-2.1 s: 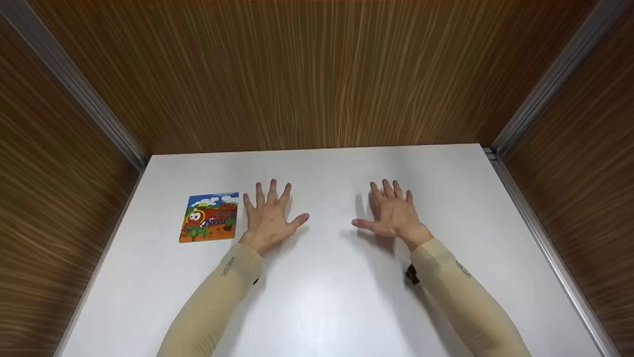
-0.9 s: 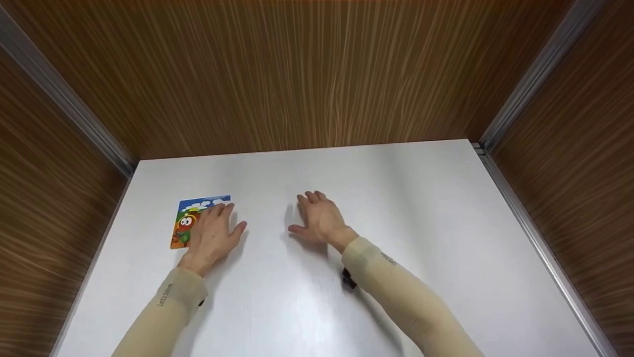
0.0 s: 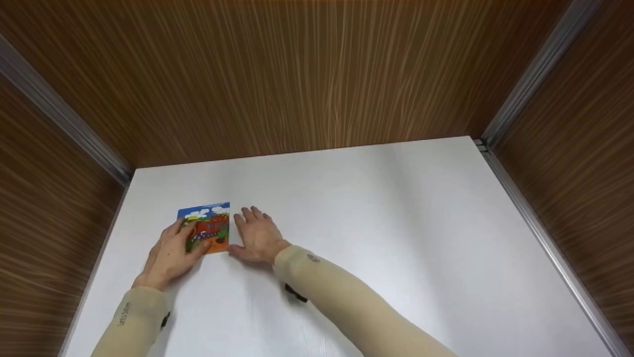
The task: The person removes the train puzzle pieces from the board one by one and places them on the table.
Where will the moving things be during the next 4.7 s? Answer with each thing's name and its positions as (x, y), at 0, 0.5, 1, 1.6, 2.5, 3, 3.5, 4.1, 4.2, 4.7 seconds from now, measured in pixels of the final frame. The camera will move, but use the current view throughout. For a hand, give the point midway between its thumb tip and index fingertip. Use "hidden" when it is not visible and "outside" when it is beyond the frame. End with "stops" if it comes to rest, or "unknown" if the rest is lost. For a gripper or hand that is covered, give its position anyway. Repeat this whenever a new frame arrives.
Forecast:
colorful train puzzle board: (202, 229) (202, 229) (202, 228) (207, 230) (231, 222) (251, 222) (277, 224) (313, 233) (319, 235) (334, 237)
left hand: (208, 229) (208, 233) (208, 233) (212, 234) (236, 227) (256, 228) (285, 234) (319, 249) (324, 251) (337, 257)
right hand: (238, 228) (225, 234) (222, 237) (228, 236) (253, 229) (275, 231) (302, 232) (341, 242) (346, 243) (361, 247)

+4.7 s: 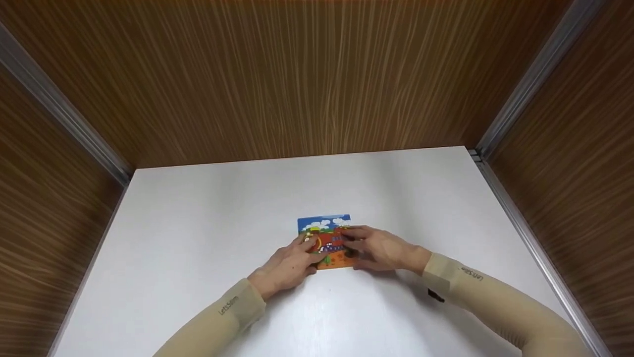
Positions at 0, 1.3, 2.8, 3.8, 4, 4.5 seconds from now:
corner puzzle piece with sky and chimney: (310, 226) (310, 226) (311, 227) (311, 230) (311, 228) (326, 216)
left hand: (328, 261) (348, 263) (355, 269) stops
right hand: (352, 251) (347, 230) (318, 227) (318, 220) (319, 219) (331, 204)

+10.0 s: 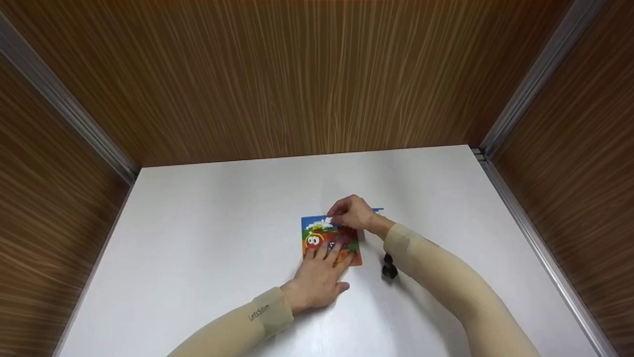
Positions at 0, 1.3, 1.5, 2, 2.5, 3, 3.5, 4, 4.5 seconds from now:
edge puzzle piece with clouds and greenery: (328, 222) (364, 208) (374, 209) (395, 212) (398, 215) stops
right hand: (335, 216) (372, 199) (382, 199) (402, 203) (405, 206) (402, 207) (400, 206) (385, 204) (363, 212)

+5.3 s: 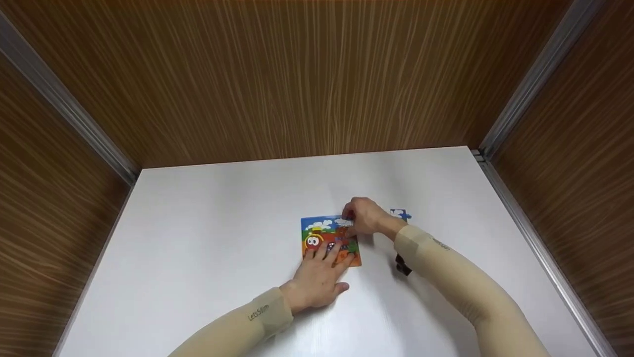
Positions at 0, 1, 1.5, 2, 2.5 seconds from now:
corner puzzle piece with cloud and red wagon: (344, 225) (344, 224) (347, 220) (368, 211) (401, 206)
right hand: (349, 225) (350, 217) (355, 211) (376, 202) (406, 195)

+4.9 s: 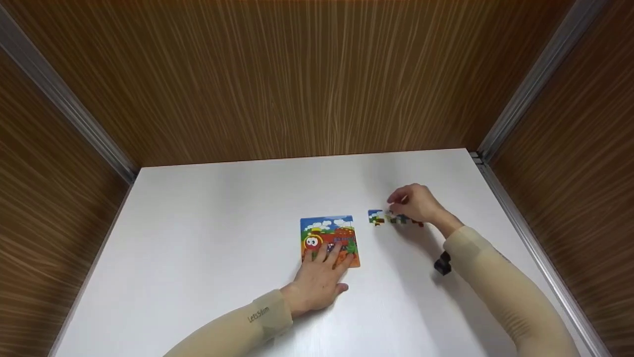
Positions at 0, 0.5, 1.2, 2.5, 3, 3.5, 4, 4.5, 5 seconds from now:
puzzle piece with train face: (312, 242) (312, 242) (312, 243) (314, 241) (322, 230) (340, 225) (359, 226) (375, 232) (379, 239)

